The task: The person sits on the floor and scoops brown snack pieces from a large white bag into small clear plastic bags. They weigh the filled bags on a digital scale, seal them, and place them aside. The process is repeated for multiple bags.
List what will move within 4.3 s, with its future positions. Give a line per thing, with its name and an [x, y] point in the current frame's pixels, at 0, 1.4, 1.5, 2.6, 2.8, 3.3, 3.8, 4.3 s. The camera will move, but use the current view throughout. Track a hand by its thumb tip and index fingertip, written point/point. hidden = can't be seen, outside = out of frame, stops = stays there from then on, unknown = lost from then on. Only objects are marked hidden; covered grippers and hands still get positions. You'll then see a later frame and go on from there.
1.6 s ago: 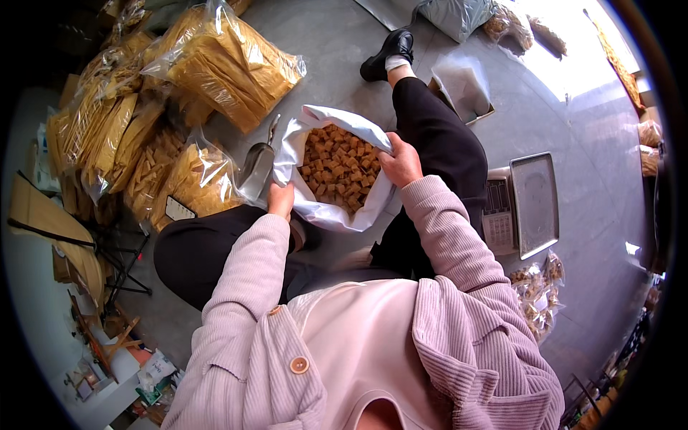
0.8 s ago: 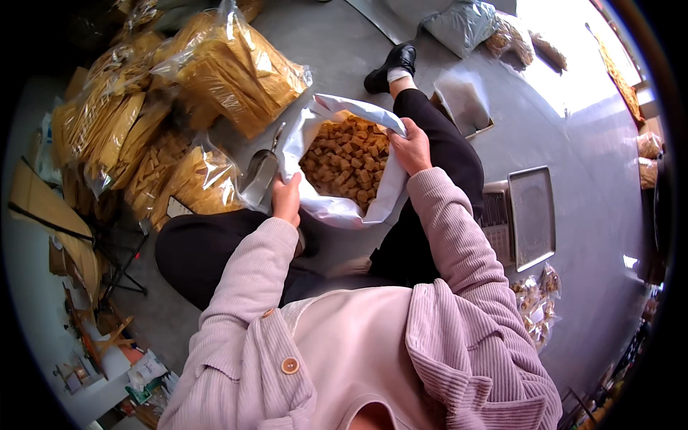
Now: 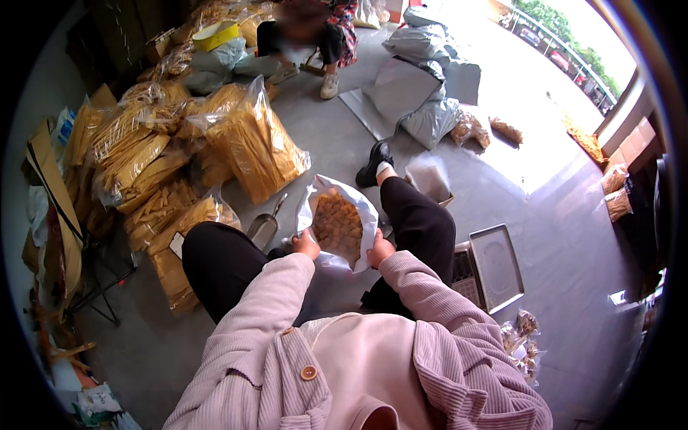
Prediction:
large white bag of brown snack pieces: [337, 224] [345, 235] [346, 236] [350, 238] [351, 237] [342, 237] [351, 245] [340, 232]
left hand: [312, 246]/[306, 226] [326, 257]/[315, 232] [325, 254]/[316, 230] [323, 248]/[323, 235] [324, 251]/[324, 234] [326, 273]/[323, 259] [310, 245]/[301, 220] [313, 242]/[313, 225]
right hand: [370, 251]/[380, 228] [384, 250]/[386, 220] [383, 249]/[382, 219] [388, 254]/[381, 248] [390, 251]/[381, 244] [379, 224]/[374, 217] [385, 260]/[403, 234] [372, 217]/[359, 211]

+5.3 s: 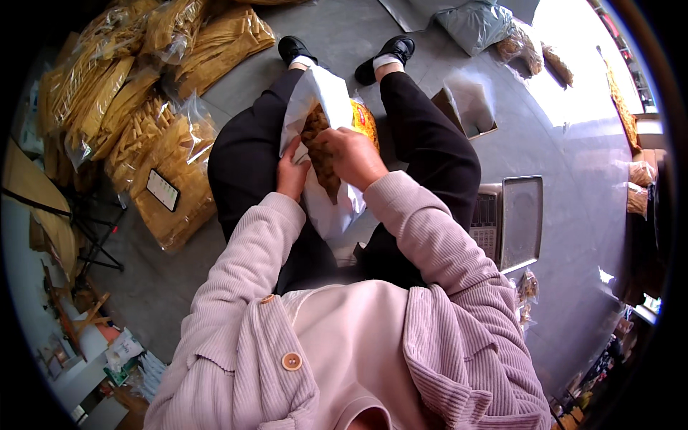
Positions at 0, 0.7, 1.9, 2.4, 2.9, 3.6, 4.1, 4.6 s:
large white bag of brown snack pieces: [329, 150] [362, 154] [348, 139] [350, 138] [351, 136] [351, 137] [346, 128] [346, 128]
small clear plastic bag with white label: hidden hidden hidden hidden [459, 103] [457, 97] [334, 195] [337, 190]
left hand: [310, 161]/[302, 136] [321, 165]/[317, 132] [295, 140]/[302, 126] [297, 135]/[304, 123] [300, 133]/[307, 120] [307, 133]/[314, 118] [328, 188]/[336, 161] [298, 176]/[310, 166]
right hand: [345, 154]/[331, 138] [330, 132]/[338, 121] [444, 117]/[447, 117] [444, 109]/[454, 123] [439, 113]/[441, 115] [471, 100]/[470, 108] [354, 231]/[357, 211] [397, 186]/[387, 197]

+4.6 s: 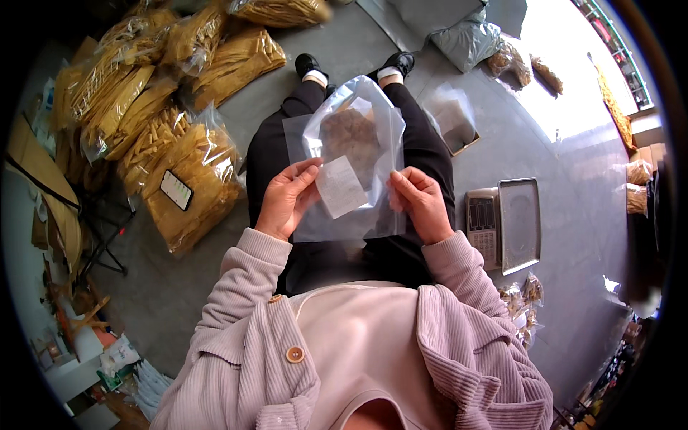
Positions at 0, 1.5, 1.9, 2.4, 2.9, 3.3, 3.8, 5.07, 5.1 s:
small clear plastic bag with white label: [344, 180] [365, 178] [363, 171] [362, 187] [369, 185] [360, 188] [364, 184] [379, 187] [378, 188]
left hand: [310, 168]/[320, 161] [354, 187]/[356, 188] [349, 184]/[349, 185] [355, 192]/[352, 191] [351, 192]/[343, 187] [334, 189]/[340, 186] [343, 205]/[354, 169] [375, 234]/[407, 210] [375, 235]/[406, 214]
right hand: [397, 174]/[389, 185] [352, 202]/[365, 206] [356, 199]/[358, 202] [361, 198]/[371, 198] [363, 197]/[372, 196] [373, 192]/[381, 192] [364, 208]/[357, 199] [360, 204]/[359, 181] [359, 205]/[359, 182]

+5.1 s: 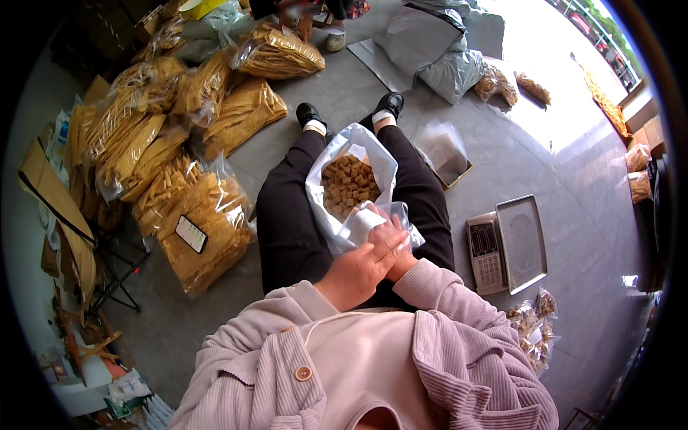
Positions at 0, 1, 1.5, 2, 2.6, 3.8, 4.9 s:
large white bag of brown snack pieces: [350, 182] [350, 182] [351, 174] [354, 192] [356, 202] [354, 192] [354, 194]
small clear plastic bag with white label: [376, 226] [380, 254] [367, 214] [379, 219] [390, 200] [386, 220] [361, 206]
left hand: [375, 269]/[401, 246] [354, 248]/[370, 235] [328, 202]/[326, 187] [309, 211]/[316, 193] [305, 189]/[310, 180] [347, 197]/[343, 179] [328, 202]/[338, 190]
right hand: [361, 244]/[360, 222] [359, 275]/[353, 241] [354, 227]/[353, 207] [375, 239]/[377, 241] [389, 217]/[394, 208] [385, 249]/[385, 248] [396, 197]/[406, 162]

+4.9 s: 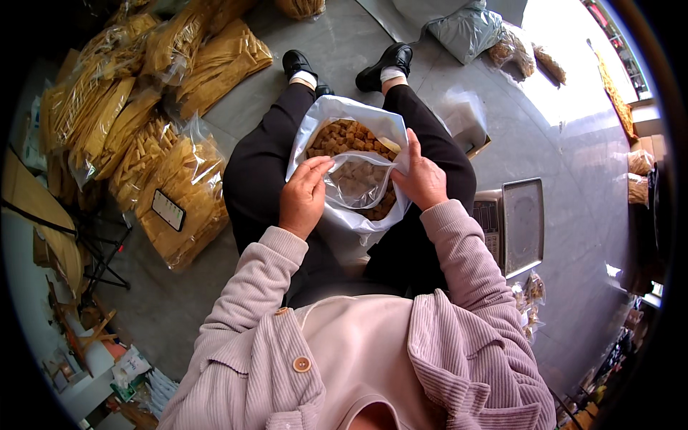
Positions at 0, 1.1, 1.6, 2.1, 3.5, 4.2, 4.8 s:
large white bag of brown snack pieces: [348, 159] [354, 176] stops
small clear plastic bag with white label: [358, 181] [361, 188] [343, 205] [356, 202] [352, 194] [348, 200] [358, 206]
left hand: [318, 177]/[331, 163] [332, 197]/[343, 174] [327, 201]/[338, 182] [330, 201]/[340, 187] [334, 199]/[342, 172] [332, 203]/[340, 177] [337, 206]/[345, 193]
right hand: [399, 169]/[413, 130] [349, 239]/[349, 235] [353, 229]/[345, 198] [356, 167]/[354, 161] [363, 164]/[357, 153] [353, 209]/[347, 198] [344, 164]/[338, 154]

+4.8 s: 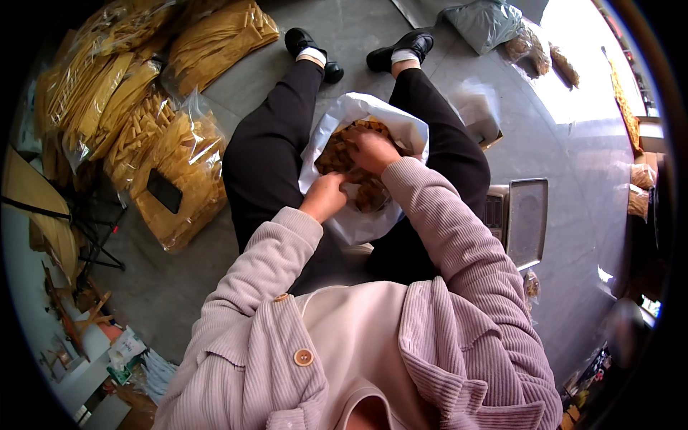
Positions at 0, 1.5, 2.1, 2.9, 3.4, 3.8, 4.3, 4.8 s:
left hand: [343, 191]/[352, 178] [340, 190]/[351, 162] [336, 193]/[358, 174] [332, 182]/[350, 162] [332, 181]/[346, 154] [329, 186]/[354, 181] [329, 185]/[353, 178] [329, 184]/[352, 170]
right hand: [352, 148]/[346, 136] [358, 161]/[355, 154] [377, 157]/[367, 147] [370, 167]/[366, 163] [363, 163]/[358, 149] [377, 172]/[379, 157] [377, 185]/[375, 177] [370, 177]/[367, 172]

